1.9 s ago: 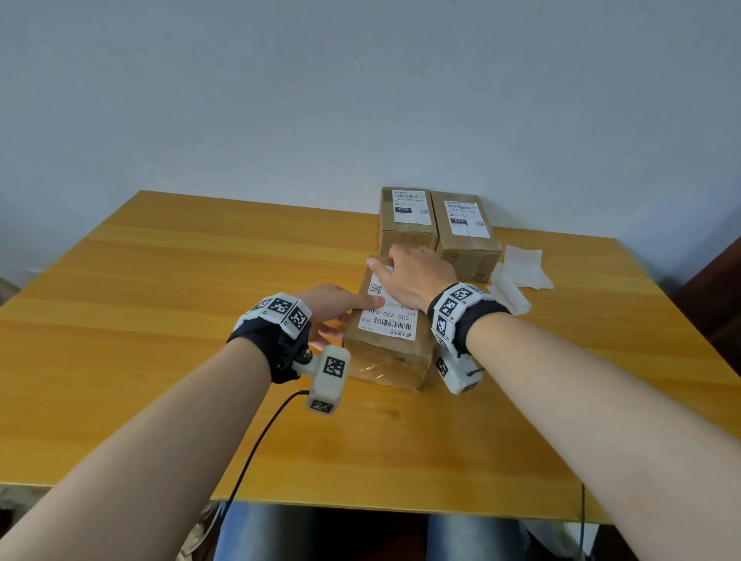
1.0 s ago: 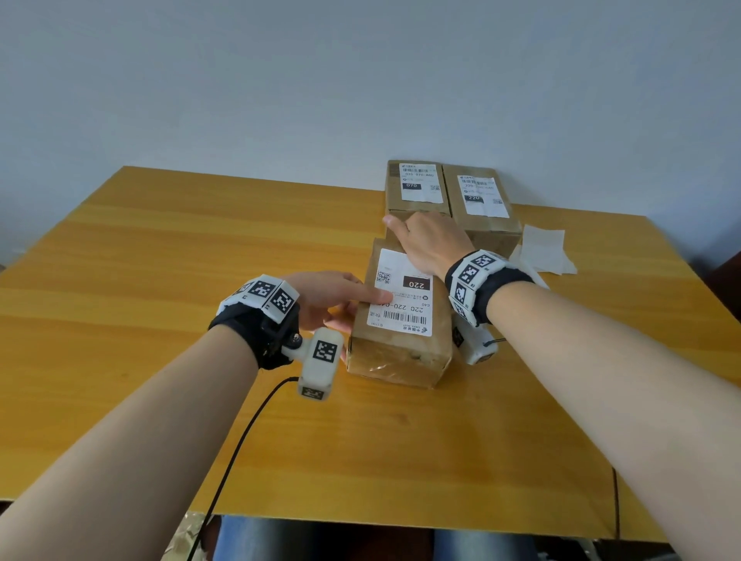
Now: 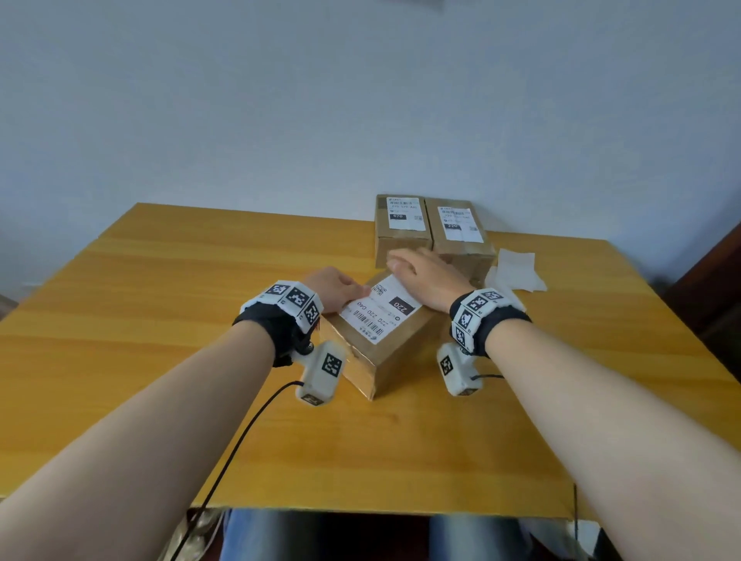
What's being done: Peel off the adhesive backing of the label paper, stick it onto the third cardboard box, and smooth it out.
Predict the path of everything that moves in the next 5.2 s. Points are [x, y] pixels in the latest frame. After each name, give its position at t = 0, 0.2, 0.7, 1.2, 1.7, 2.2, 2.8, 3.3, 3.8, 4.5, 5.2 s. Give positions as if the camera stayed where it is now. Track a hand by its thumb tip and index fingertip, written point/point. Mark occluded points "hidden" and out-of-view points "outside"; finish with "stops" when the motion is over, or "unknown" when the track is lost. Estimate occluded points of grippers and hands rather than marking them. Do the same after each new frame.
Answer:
cardboard box with shipping label: [382, 327] [387, 326] [379, 322] [375, 335] [369, 338] [370, 338] [369, 338] [370, 337] [368, 336] [387, 317] [381, 321]
left hand: [371, 284]/[364, 298] [352, 265]/[343, 274] [334, 266]/[319, 254] [366, 266]/[352, 250] [384, 280]/[359, 262] [358, 281]/[354, 272] [348, 264]/[346, 261] [357, 254]/[339, 277] [340, 264]/[318, 263] [391, 332]/[387, 281] [336, 249]/[335, 241]
right hand: [390, 256]/[389, 255] [388, 276]/[398, 265] [406, 294]/[427, 310] [393, 323]/[403, 313] [389, 329]/[398, 327] [391, 326]/[399, 326] [381, 332]/[383, 331] [386, 323]/[385, 313] [379, 331]/[374, 255] [401, 292]/[419, 247] [391, 307]/[430, 321]

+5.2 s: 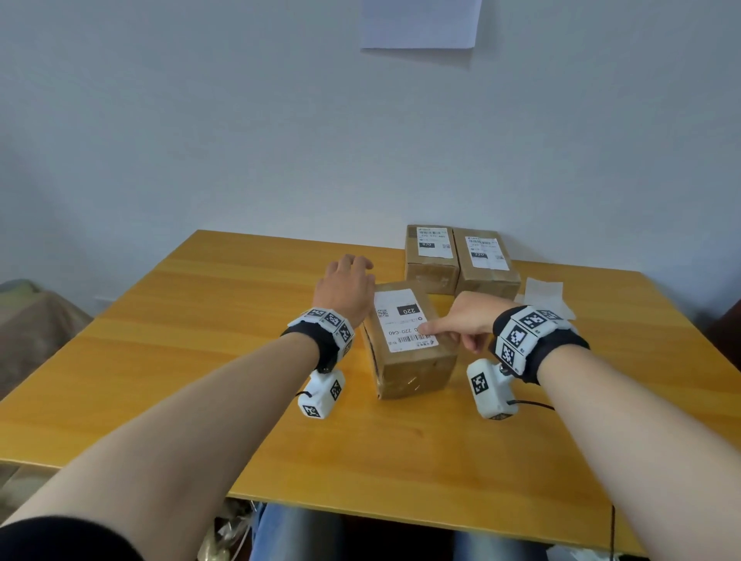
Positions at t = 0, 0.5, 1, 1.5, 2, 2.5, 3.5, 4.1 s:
cardboard box with shipping label: [409, 339] [400, 347] stops
left hand: [370, 272]/[369, 265] [418, 290]/[398, 281] [413, 287]/[396, 288] [421, 301]/[396, 286] [417, 290]/[392, 286] [394, 278]/[384, 290] [386, 282]/[385, 292] [382, 281]/[377, 289]
right hand: [418, 326]/[456, 341] [409, 338]/[443, 363] [408, 337]/[443, 364] [408, 337]/[441, 363] [406, 335]/[435, 348] [407, 335]/[425, 349] [388, 267]/[404, 269] [404, 271]/[414, 297]

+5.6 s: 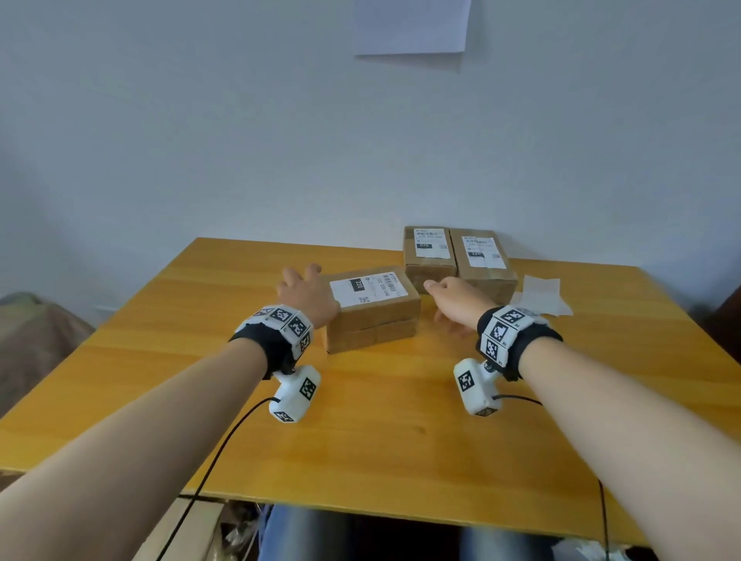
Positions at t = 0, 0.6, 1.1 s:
cardboard box with shipping label: [368, 308] [360, 303] [374, 265]
left hand: [328, 298]/[311, 273] [350, 287]/[328, 302] [364, 255]/[356, 270]
right hand: [430, 279]/[436, 296] [426, 284]/[417, 282] [501, 270]/[506, 268]

